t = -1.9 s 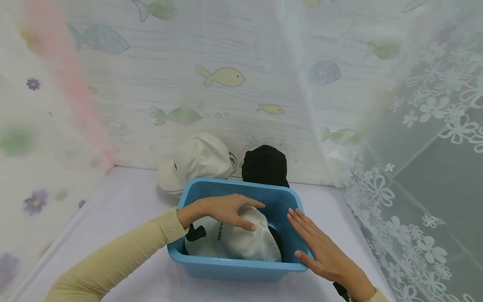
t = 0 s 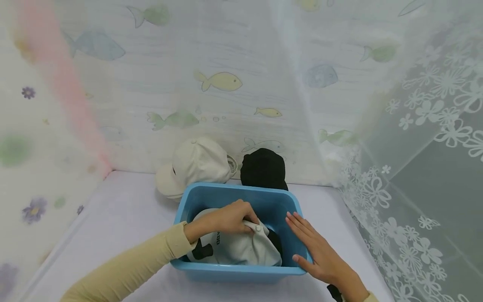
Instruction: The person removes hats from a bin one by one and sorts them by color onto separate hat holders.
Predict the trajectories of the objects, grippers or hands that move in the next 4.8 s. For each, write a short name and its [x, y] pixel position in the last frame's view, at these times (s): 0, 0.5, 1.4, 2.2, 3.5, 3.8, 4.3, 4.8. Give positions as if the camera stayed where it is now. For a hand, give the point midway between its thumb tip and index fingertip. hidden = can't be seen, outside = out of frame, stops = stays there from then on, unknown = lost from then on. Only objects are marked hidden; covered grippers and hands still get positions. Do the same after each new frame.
white baseball cap with dark lettering: [241, 247] [243, 246] [242, 245] [240, 245] [244, 235] [245, 223] [234, 188] [214, 152]
left hand: [256, 232] [256, 229] [255, 228] [253, 224] [250, 207] [244, 192] [228, 152] [202, 114]

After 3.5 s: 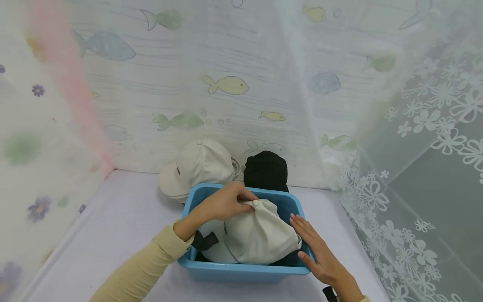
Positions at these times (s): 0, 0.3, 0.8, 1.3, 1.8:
white baseball cap with dark lettering: [252, 235] [254, 223] [244, 190] [225, 154] [211, 150]
left hand: [257, 208] [252, 193] [238, 154] [213, 117] [204, 116]

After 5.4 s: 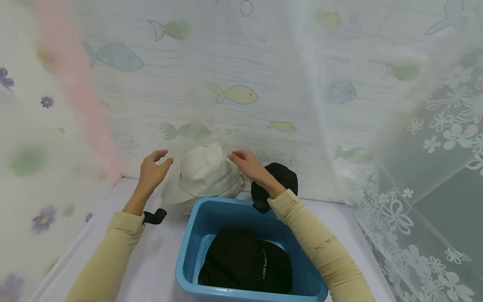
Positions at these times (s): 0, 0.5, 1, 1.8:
left hand: [168, 155] [159, 193] [166, 188] [165, 177]

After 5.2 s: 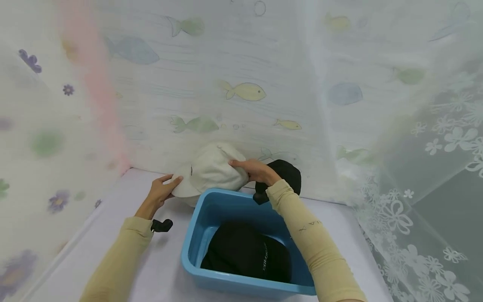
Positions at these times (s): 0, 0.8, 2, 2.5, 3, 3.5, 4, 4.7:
left hand: [175, 176] [171, 177] [195, 205] [201, 226] stops
right hand: [231, 163] [240, 161] [236, 221] [227, 235] [226, 241] [229, 246] [227, 249] [237, 242]

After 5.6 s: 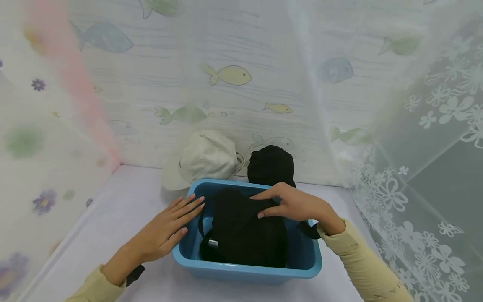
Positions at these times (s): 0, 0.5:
black baseball cap with white lettering: [246, 228] [268, 197]
right hand: [252, 209] [280, 178]

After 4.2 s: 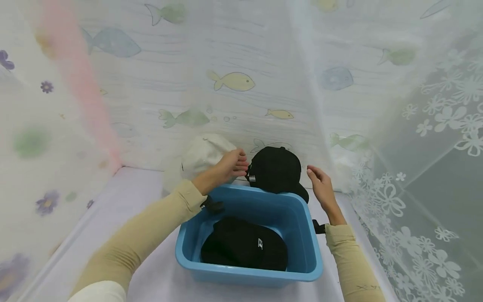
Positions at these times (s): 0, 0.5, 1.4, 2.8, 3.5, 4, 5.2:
left hand: [244, 155] [249, 158] [257, 153] [254, 158] [253, 163] [250, 155] [212, 200]
right hand: [305, 168] [300, 191] [301, 189] [299, 182] [299, 187] [308, 187] [258, 199]

